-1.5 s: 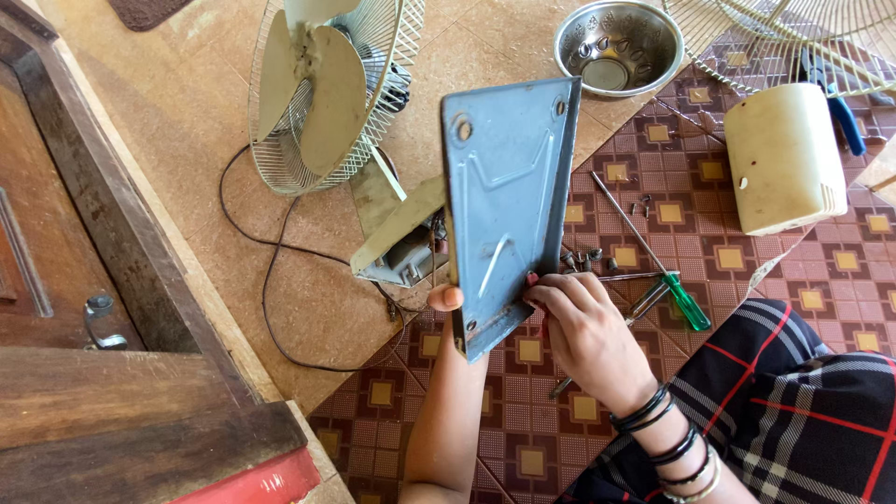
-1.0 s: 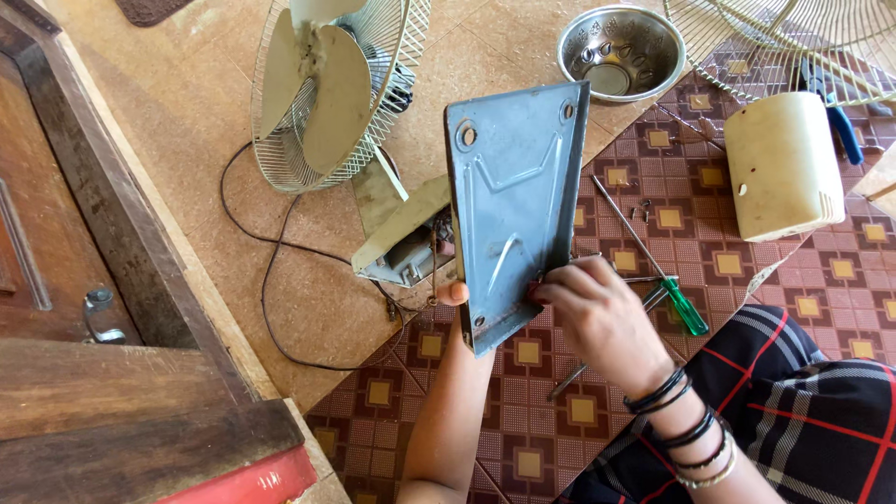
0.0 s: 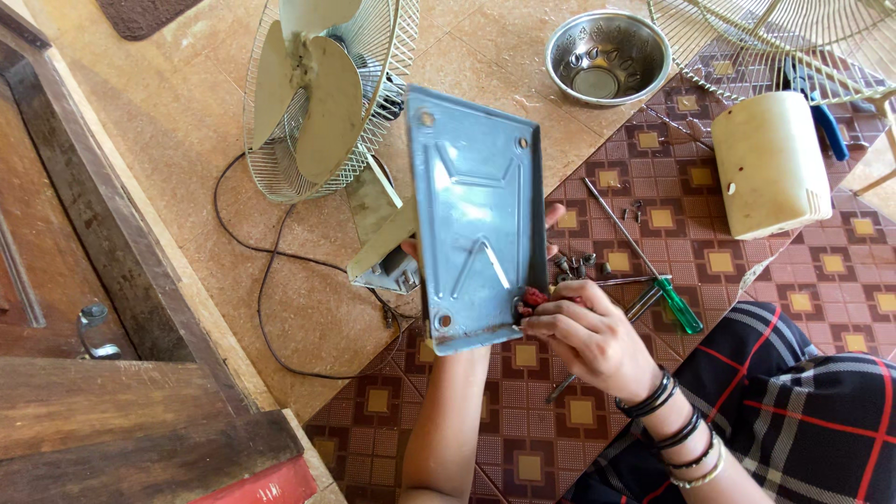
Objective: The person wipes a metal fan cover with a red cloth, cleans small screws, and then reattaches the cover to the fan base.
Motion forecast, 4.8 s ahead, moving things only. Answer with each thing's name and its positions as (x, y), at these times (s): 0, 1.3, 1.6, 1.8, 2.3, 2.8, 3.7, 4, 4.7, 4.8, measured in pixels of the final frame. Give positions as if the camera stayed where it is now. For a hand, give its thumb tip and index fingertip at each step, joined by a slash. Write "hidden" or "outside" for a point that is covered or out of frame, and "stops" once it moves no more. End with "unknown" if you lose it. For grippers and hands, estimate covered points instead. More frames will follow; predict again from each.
blue-gray metal base cover: hidden (523, 246) (524, 243) (510, 234) (502, 235) (502, 243) (521, 257) (531, 257) (533, 248) (539, 259)
red cloth: (532, 300) (596, 216) (582, 237) (552, 232) (574, 321) (544, 323) (533, 207) (534, 200) (580, 200) (555, 209)
right hand: (545, 336)/(530, 322) (586, 196)/(583, 174) (574, 219)/(570, 194) (539, 271)/(531, 250) (574, 290)/(567, 278) (533, 365)/(518, 335) (522, 251)/(513, 197) (527, 231)/(533, 195) (569, 227)/(575, 181) (553, 234)/(554, 189)

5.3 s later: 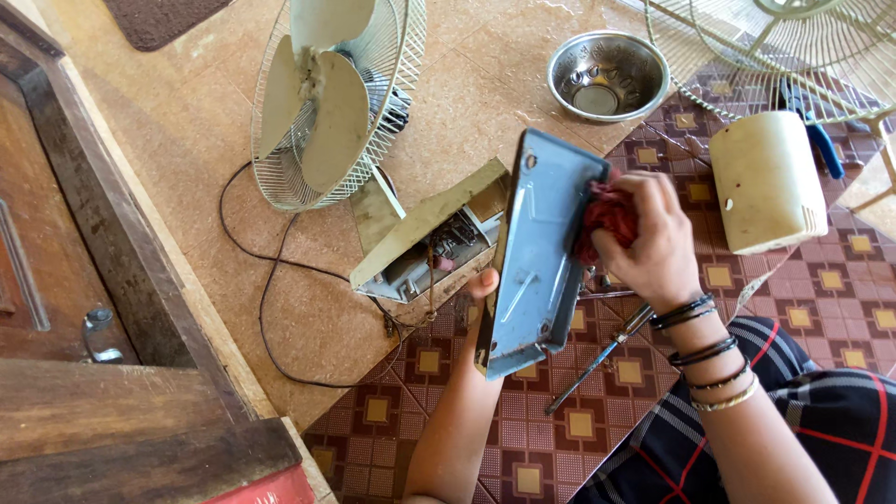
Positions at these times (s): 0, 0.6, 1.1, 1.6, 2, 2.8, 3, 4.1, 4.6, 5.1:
blue-gray metal base cover: (546, 260) (560, 254) (592, 243) (592, 242) (581, 264) (568, 270) (572, 263) (541, 254) (544, 257) (545, 234)
red cloth: (606, 221) (601, 318) (598, 380) (592, 260) (597, 198) (577, 194) (564, 182) (627, 153) (677, 144) (580, 240)
right hand: (606, 226)/(622, 182) (556, 373)/(565, 354) (614, 354)/(609, 340) (568, 315)/(591, 260) (586, 223)/(589, 192) (568, 241)/(531, 212) (546, 236)/(519, 209) (601, 215)/(572, 183) (624, 200)/(602, 165) (557, 274)/(536, 250)

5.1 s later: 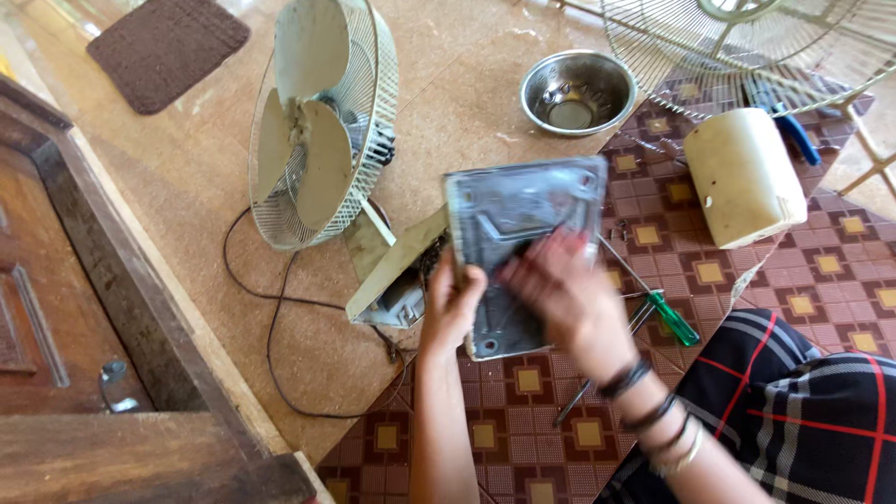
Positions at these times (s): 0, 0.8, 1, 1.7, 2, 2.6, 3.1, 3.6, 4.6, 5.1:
blue-gray metal base cover: (525, 249) (513, 229) (505, 226) (420, 214) (416, 220) (416, 211) (415, 209) (413, 205) (380, 233) (373, 231)
red cloth: (553, 255) (542, 270) (513, 257) (449, 263) (445, 279) (452, 283) (450, 273) (435, 274) (443, 212) (489, 186)
left hand: (483, 264)/(484, 241) (461, 248)/(480, 250) (461, 252)/(472, 236) (377, 269)/(399, 270) (370, 274)/(390, 270) (366, 270)/(391, 267) (374, 273)/(398, 288) (373, 270)/(397, 285) (327, 291)/(356, 273) (319, 308)/(343, 282)
right hand: (536, 290)/(511, 268) (557, 304)/(519, 272) (529, 296)/(494, 262) (451, 309)/(415, 278) (462, 314)/(419, 289) (475, 324)/(436, 302) (477, 295)/(443, 280) (452, 307)/(426, 285) (473, 248)/(447, 229) (489, 197)/(478, 186)

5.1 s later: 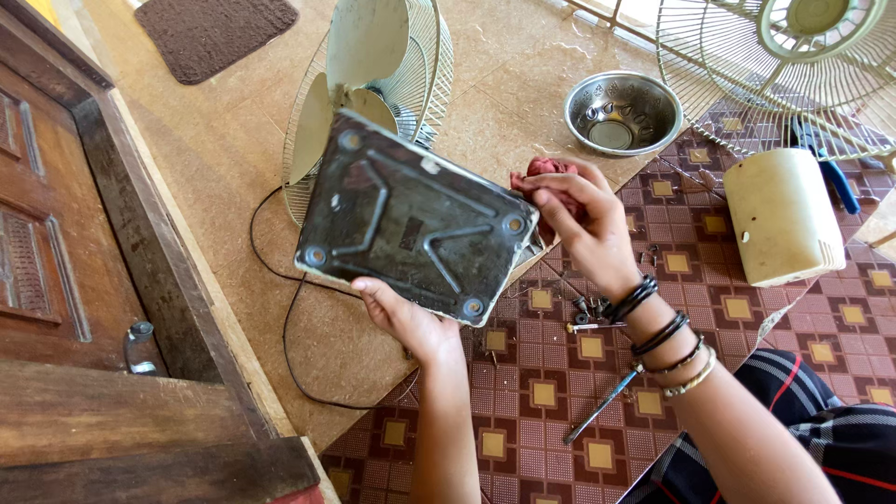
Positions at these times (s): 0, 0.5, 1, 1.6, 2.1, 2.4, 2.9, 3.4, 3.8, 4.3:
blue-gray metal base cover: (414, 220) (420, 232) (416, 219) (491, 188) (559, 215) (602, 278) (572, 326) (560, 315) (569, 299) (585, 271)
red cloth: (553, 189) (528, 270) (586, 298) (691, 274) (716, 292) stops
cream table fan with open base: (336, 129) (336, 129) (336, 129) (336, 129) (336, 129) (336, 129) (336, 129) (410, 213) (420, 192) (427, 172)
left hand: (354, 288)/(375, 267) (371, 285)/(395, 248) (371, 289)/(396, 254) (459, 263)/(447, 239) (488, 269)/(452, 229) (491, 261)/(490, 256) (432, 265)/(405, 245) (437, 269)/(412, 254) (438, 225)/(414, 209) (442, 187)/(416, 176)
right hand: (544, 201)/(535, 189) (515, 298)/(511, 274) (581, 309)/(589, 304) (674, 277)/(699, 259) (626, 280)/(625, 245) (668, 312)/(676, 272) (632, 343)/(648, 316) (622, 334)/(635, 312) (645, 316)/(649, 289) (665, 308)/(656, 277)

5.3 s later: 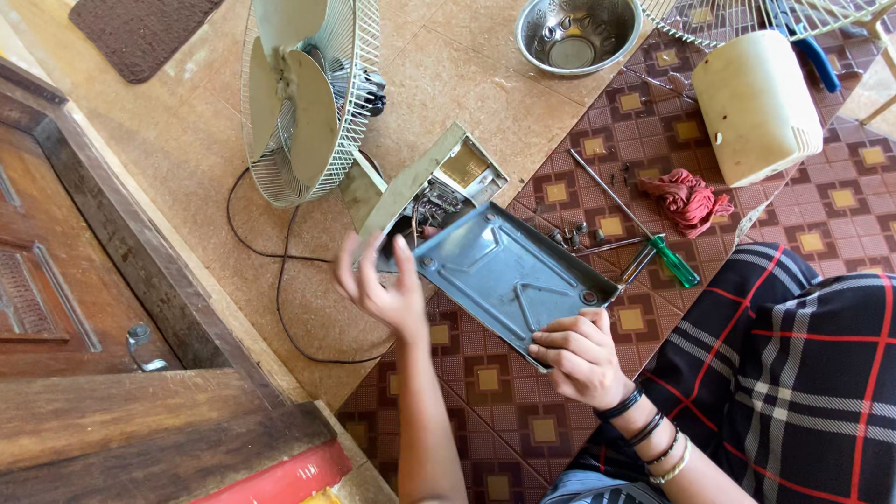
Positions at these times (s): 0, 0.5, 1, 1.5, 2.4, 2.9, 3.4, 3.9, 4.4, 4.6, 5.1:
blue-gray metal base cover: (511, 284) (483, 269) (520, 305) (519, 286) (481, 253) (490, 260) (492, 249) (487, 249) (497, 257) (498, 264) (519, 271)
small black rubber foot with screw: hidden hidden (578, 229) (584, 252) hidden hidden hidden hidden hidden hidden hidden
left hand: (398, 241)/(376, 237) (428, 262)/(400, 235) (465, 278)/(444, 249) (449, 277)/(421, 250) (409, 273)/(360, 254) (417, 272)/(374, 250) (425, 266)/(381, 245) (415, 272)/(374, 254) (418, 277)/(377, 264) (424, 275)/(390, 257) (440, 269)/(409, 248)
right hand: (547, 357)/(533, 346) (544, 361)/(543, 337) (584, 231)/(589, 220) (588, 261)/(581, 244) (575, 307)/(566, 293) (609, 287)/(574, 270) (583, 291)/(570, 281) (601, 294)/(578, 284) (630, 301)/(588, 279) (602, 307)/(586, 302) (604, 325)/(607, 317)

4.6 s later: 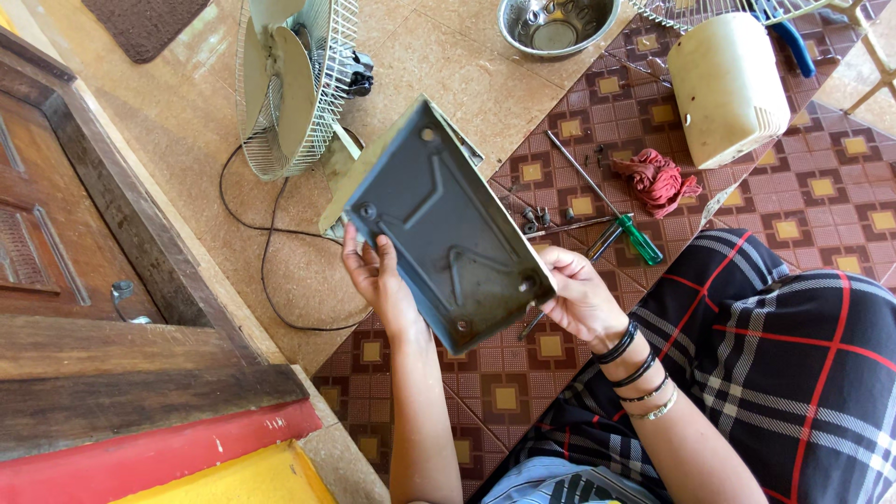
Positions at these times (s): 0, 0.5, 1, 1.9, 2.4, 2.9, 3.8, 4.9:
blue-gray metal base cover: (445, 227) (462, 232) (448, 223) (476, 311) stops
red cloth: (657, 181) (657, 181) (657, 181) (657, 181) (657, 181) (636, 183) (520, 217) (537, 236)
small black rubber foot with screw: hidden hidden hidden (565, 229) (536, 222) hidden hidden (513, 207)
left hand: (382, 239)/(354, 223) (398, 234)/(371, 215) (385, 229)/(361, 211) (454, 265)/(451, 233) (525, 224)/(533, 214) (526, 218)/(533, 197) (509, 225)/(497, 182) (500, 217)/(500, 172)
right hand: (547, 272)/(532, 267) (543, 286)/(547, 279) (546, 264)/(538, 262) (569, 238)/(559, 217) (547, 246)/(555, 216) (623, 198)/(643, 161) (524, 243)/(503, 208) (543, 250)/(556, 227)

